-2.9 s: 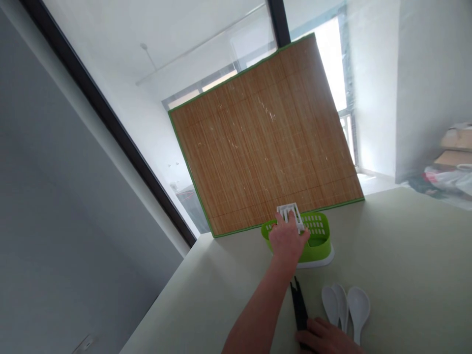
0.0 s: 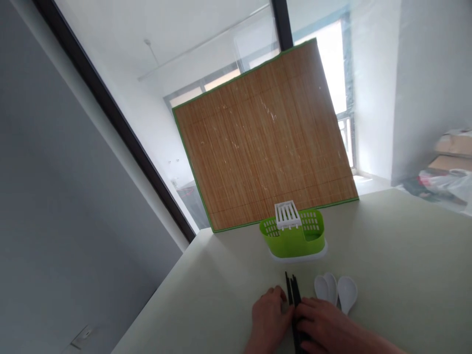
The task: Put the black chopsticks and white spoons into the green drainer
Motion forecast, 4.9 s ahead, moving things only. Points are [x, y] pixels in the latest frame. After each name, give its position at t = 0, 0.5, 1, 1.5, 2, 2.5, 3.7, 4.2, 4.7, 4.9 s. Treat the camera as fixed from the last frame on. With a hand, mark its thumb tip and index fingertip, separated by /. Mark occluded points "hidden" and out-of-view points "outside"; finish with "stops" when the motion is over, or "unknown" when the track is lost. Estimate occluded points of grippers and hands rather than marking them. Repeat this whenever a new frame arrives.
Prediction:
pair of black chopsticks: [291, 308] [269, 315] [253, 287] [261, 274] [255, 268] [268, 211] [275, 222] stops
pair of black chopsticks: hidden hidden hidden hidden hidden hidden [298, 316] [288, 322] [254, 304] [255, 306]
left hand: [288, 307]/[284, 301] [265, 301]/[267, 297] [254, 283]/[258, 285] [258, 273]/[262, 270] [246, 265]/[251, 259] [265, 204]/[265, 205] [281, 284]/[279, 280] [286, 313]/[279, 302] [257, 298]/[261, 295] [260, 285]/[262, 283]
right hand: [306, 348]/[303, 339] [306, 343]/[302, 338] [304, 340]/[301, 336] [272, 302]/[268, 293] [276, 301]/[268, 291] [292, 295]/[291, 300] [302, 277]/[299, 278] [301, 281]/[299, 284] [297, 293]/[295, 298] [290, 305]/[286, 298]

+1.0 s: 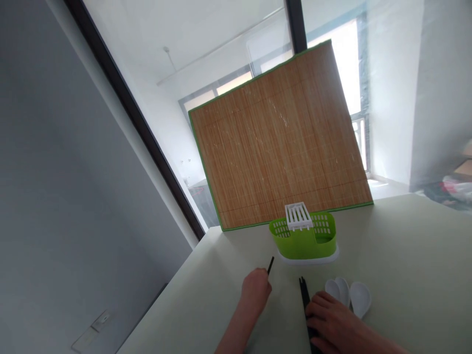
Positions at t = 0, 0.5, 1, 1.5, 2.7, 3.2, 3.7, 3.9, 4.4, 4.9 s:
pair of black chopsticks: [263, 285] [270, 272] [265, 266] [278, 212] [285, 223] stops
pair of black chopsticks: hidden hidden hidden hidden [308, 317] [297, 322] [263, 302] [265, 303] [291, 288] [287, 297]
left hand: [263, 281]/[267, 284] [269, 271]/[273, 268] [258, 261]/[262, 257] [275, 205]/[275, 206] [291, 285]/[288, 280] [295, 313]/[287, 303] [266, 296]/[269, 294] [270, 284]/[272, 282] [290, 278]/[291, 273] [290, 294]/[293, 289]
right hand: [314, 341]/[311, 337] [281, 301]/[278, 292] [285, 300]/[278, 290] [302, 295]/[300, 300] [312, 278]/[309, 280] [312, 283]/[309, 285] [306, 294]/[304, 300] [300, 305]/[295, 299] [296, 313]/[300, 317] unknown

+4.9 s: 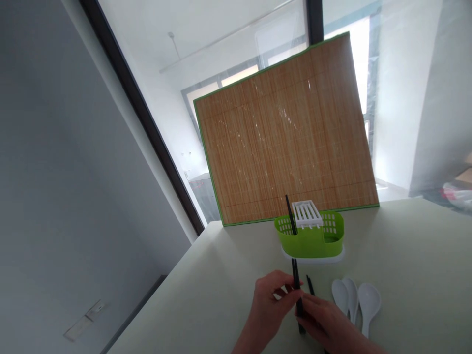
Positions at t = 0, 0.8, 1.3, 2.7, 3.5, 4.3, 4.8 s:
pair of black chopsticks: [298, 296] [280, 210] [288, 217] stops
pair of black chopsticks: [317, 317] [317, 317] [317, 317] [308, 310] hidden [300, 287] [303, 291]
left hand: [300, 293]/[303, 287] [282, 203]/[279, 201] [289, 213]/[287, 212] [310, 308]/[302, 300] unknown

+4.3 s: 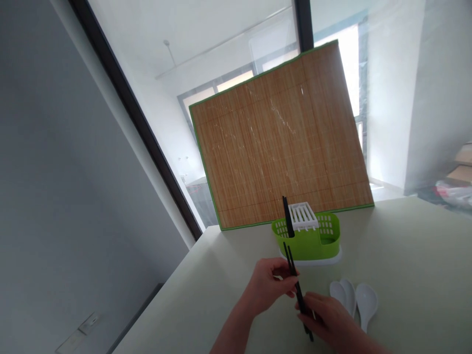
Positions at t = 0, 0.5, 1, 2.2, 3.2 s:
pair of black chopsticks: [298, 291] [301, 294] [258, 212] [284, 218] [286, 221]
left hand: [299, 280]/[300, 278] [301, 287]/[303, 283] [254, 205]/[255, 202] [285, 209]/[283, 211] [285, 199]/[281, 194]
right hand: [303, 317]/[299, 315] [305, 318]/[303, 322] [309, 304]/[301, 300] unknown

